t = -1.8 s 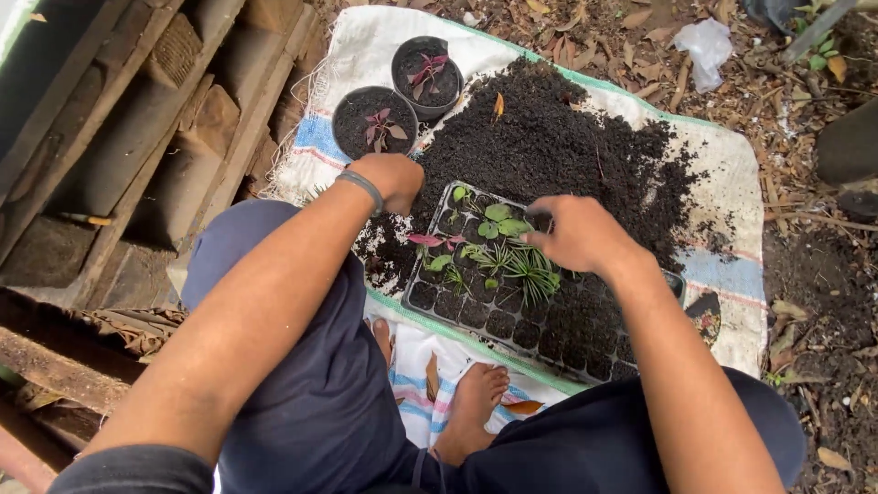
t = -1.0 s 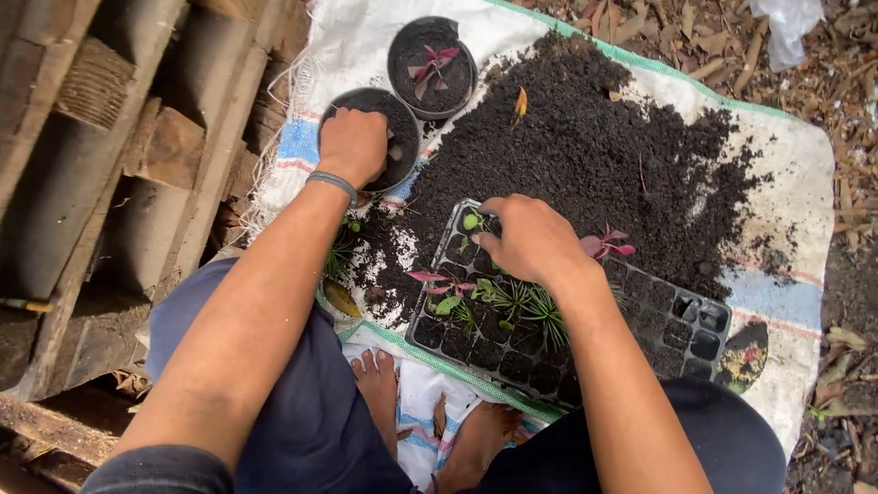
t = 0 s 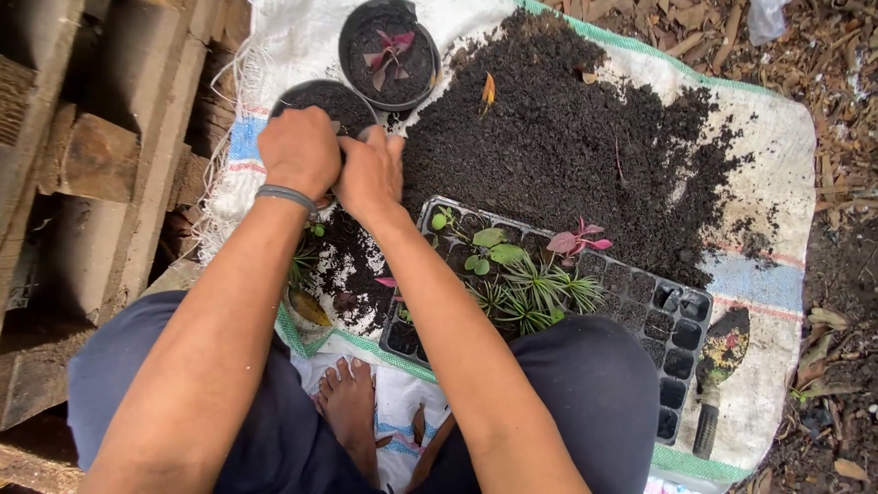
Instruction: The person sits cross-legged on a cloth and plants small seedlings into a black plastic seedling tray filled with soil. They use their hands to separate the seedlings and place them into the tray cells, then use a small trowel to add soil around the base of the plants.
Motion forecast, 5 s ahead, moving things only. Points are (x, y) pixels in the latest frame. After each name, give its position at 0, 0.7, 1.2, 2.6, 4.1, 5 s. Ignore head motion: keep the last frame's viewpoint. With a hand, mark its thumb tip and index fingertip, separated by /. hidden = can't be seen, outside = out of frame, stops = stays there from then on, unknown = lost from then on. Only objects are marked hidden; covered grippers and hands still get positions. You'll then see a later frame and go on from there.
small seedling with reddish-purple leaves: (338, 130) (379, 105) (383, 106) (580, 288) (542, 267) (541, 276)
left hand: (316, 138)/(315, 142) (318, 126)/(308, 121) (359, 149)/(357, 138) (517, 375)/(518, 340) (478, 345)/(472, 341) (482, 341)/(489, 306)
right hand: (334, 165)/(339, 140) (368, 133)/(364, 129) (382, 129)/(391, 118) (549, 349)/(560, 344) (526, 332)/(534, 317) (528, 330)/(533, 321)

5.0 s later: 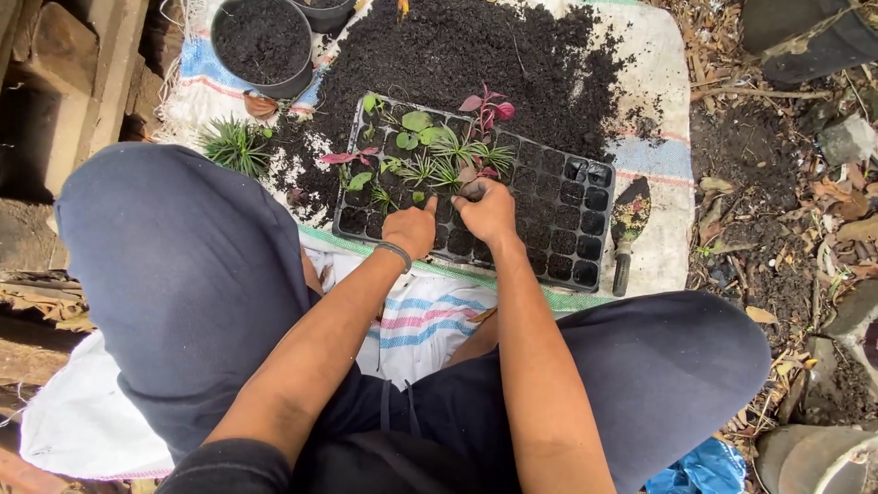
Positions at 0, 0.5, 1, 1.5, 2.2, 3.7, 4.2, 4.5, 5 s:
small seedling with reddish-purple leaves: (475, 176) (460, 186) (456, 169) (436, 172) (448, 173) (451, 166) (441, 177) (439, 180) (431, 182)
left hand: (422, 228)/(428, 198) (425, 235)/(431, 209) (423, 238)/(431, 208) (426, 236)/(433, 212) (431, 228)/(436, 209) (437, 232)/(433, 222) (427, 235)/(431, 213) (423, 227)/(430, 201) (431, 229)/(439, 213)
right hand: (458, 200)/(464, 196) (450, 208)/(454, 206) (458, 195)/(460, 190) (449, 200)/(450, 194) (454, 199)/(457, 195) (457, 195)/(461, 190) (447, 205)/(449, 200) (443, 210)/(444, 205) (440, 211)/(439, 204)

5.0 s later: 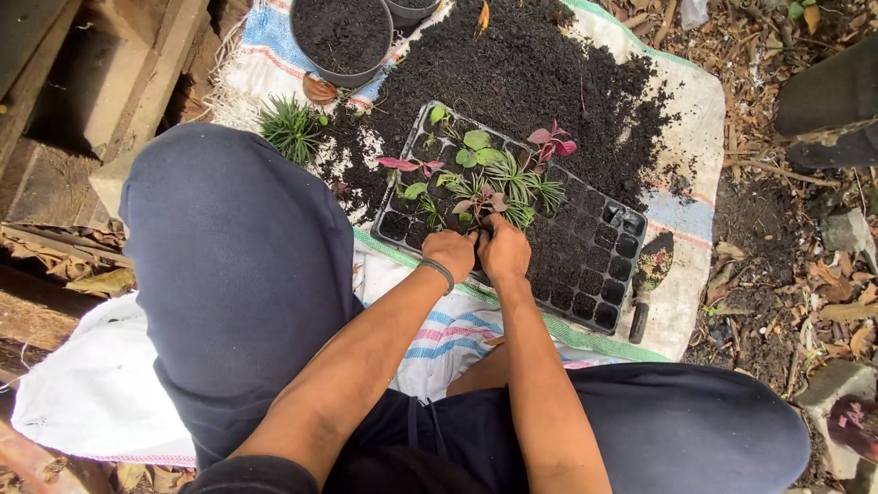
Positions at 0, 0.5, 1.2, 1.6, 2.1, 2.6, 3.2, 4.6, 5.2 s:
small seedling with reddish-purple leaves: (481, 204) (471, 203) (482, 213) (482, 221) (472, 210) (472, 207) (476, 214) (489, 222) (485, 225)
left hand: (462, 246)/(471, 230) (463, 247)/(457, 248) (459, 244)/(468, 233) (457, 245)/(460, 243) (458, 252)/(470, 241) (456, 253)/(462, 245) (457, 259)/(467, 227) (458, 260)/(469, 241) (454, 259)/(461, 240)

